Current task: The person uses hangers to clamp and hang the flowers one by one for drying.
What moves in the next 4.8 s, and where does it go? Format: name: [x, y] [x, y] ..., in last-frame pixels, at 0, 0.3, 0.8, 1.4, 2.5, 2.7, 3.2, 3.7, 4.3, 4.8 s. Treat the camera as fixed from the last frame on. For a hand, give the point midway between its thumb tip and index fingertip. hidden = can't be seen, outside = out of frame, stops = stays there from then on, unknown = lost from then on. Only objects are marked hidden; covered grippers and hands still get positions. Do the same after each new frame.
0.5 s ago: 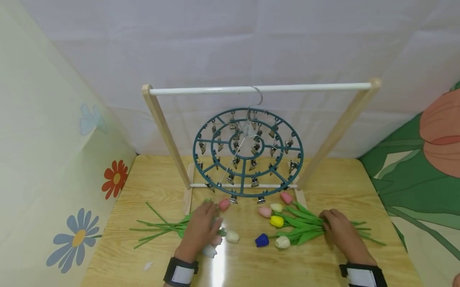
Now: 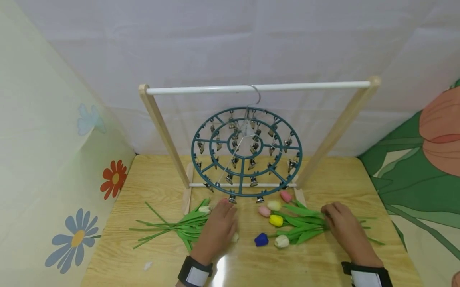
pale yellow tulip: [306, 214] [302, 212] [294, 214] [285, 211] [251, 209] [241, 206] [233, 207] [232, 207] stops
left hand: [245, 215] [269, 225] [286, 222] [276, 216] [252, 217] [249, 217] [250, 216] [255, 214] [260, 211] [262, 210]
right hand: [332, 216] [327, 213] [315, 213] [293, 215] [266, 202] [263, 200] [261, 203] [254, 207] [252, 205] [250, 203]

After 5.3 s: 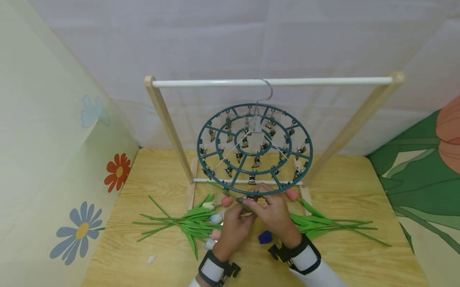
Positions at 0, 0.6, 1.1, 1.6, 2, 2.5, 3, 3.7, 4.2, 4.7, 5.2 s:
pale yellow tulip: [236, 201] [229, 201] [223, 195] [221, 194] [217, 190] stops
deep pink tulip: [319, 215] [319, 215] [319, 215] [319, 215] [319, 215] [324, 214] [326, 209] [310, 213] [301, 214] [288, 210] [258, 214]
left hand: [267, 207] [255, 204] [243, 197] [240, 198] [244, 216] [254, 226] [266, 224] [290, 218] [291, 219] [281, 215] [268, 214]
right hand: [255, 201] [268, 215] [321, 209] [337, 218] [338, 221] [340, 223] [340, 215] [322, 214] [299, 218] [306, 226] [288, 207]

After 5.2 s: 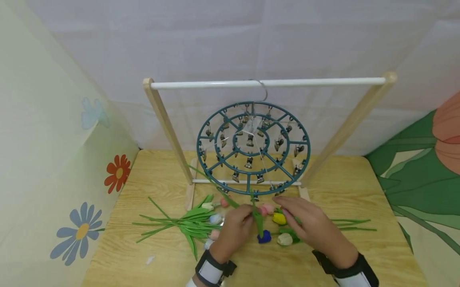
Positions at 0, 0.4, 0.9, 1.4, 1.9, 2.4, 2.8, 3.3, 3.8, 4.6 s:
deep pink tulip: [255, 210] [243, 208] [237, 203] [238, 202] [237, 201] [236, 201] [228, 196] [221, 192] [215, 190] [221, 192]
left hand: [267, 214] [260, 214] [256, 210] [257, 206] [258, 206] [255, 205] [250, 201] [243, 197] [233, 199] [241, 222]
right hand: [286, 206] [261, 201] [259, 198] [260, 197] [257, 198] [255, 200] [270, 210] [322, 205] [340, 218] [335, 226]

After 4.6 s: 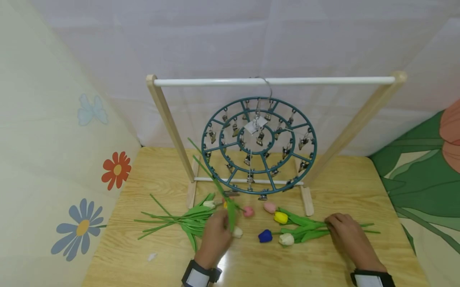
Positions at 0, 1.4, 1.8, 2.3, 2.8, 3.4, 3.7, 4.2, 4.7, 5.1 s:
bright yellow tulip: [310, 222] [301, 215] [293, 216] [289, 210] [278, 212] [246, 209] [239, 203] stops
left hand: [243, 221] [292, 223] [288, 220] [280, 211] [269, 212] [264, 213] [264, 212] [265, 209] [268, 208] [263, 206]
right hand: [336, 226] [321, 214] [309, 214] [308, 221] [287, 201] [272, 196] [274, 198] [273, 200] [267, 202] [267, 204]

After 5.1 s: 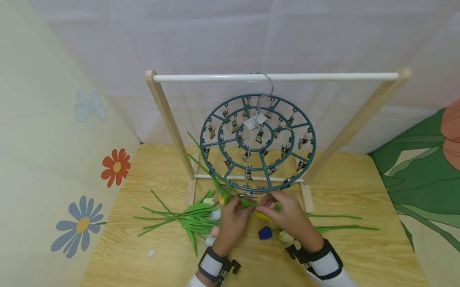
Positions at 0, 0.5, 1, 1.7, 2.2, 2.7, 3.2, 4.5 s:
bright yellow tulip: [239, 199] [226, 191] [220, 189] [224, 185] stops
light pink tulip: [280, 208] [280, 208] [280, 208] [280, 208] [296, 211] [292, 202] [289, 206] [241, 201]
left hand: [262, 203] [251, 201] [242, 197] [231, 201] [261, 218] [282, 213] [285, 213] [260, 210]
right hand: [267, 201] [304, 206] [330, 212] [332, 218] [332, 214] [331, 204] [316, 207] [267, 196]

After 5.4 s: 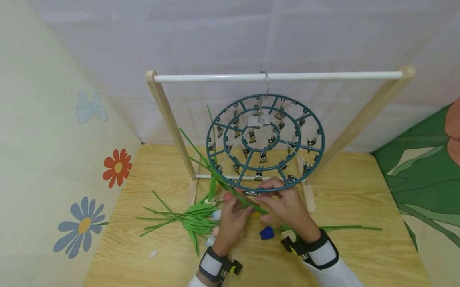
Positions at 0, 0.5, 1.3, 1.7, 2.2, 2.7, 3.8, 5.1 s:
light pink tulip: [242, 199] [242, 198] [237, 196] [228, 192] [224, 189] [231, 193] stops
cream white tulip: [321, 229] [321, 229] [321, 229] [321, 229] [321, 229] [321, 229] [308, 211] [296, 203]
left hand: [261, 201] [265, 202] [257, 201] [251, 200] [243, 196] [241, 206] [269, 214] [279, 212]
right hand: [267, 196] [265, 198] [265, 207] [298, 209] [337, 217] [341, 232] [337, 218] [305, 205]

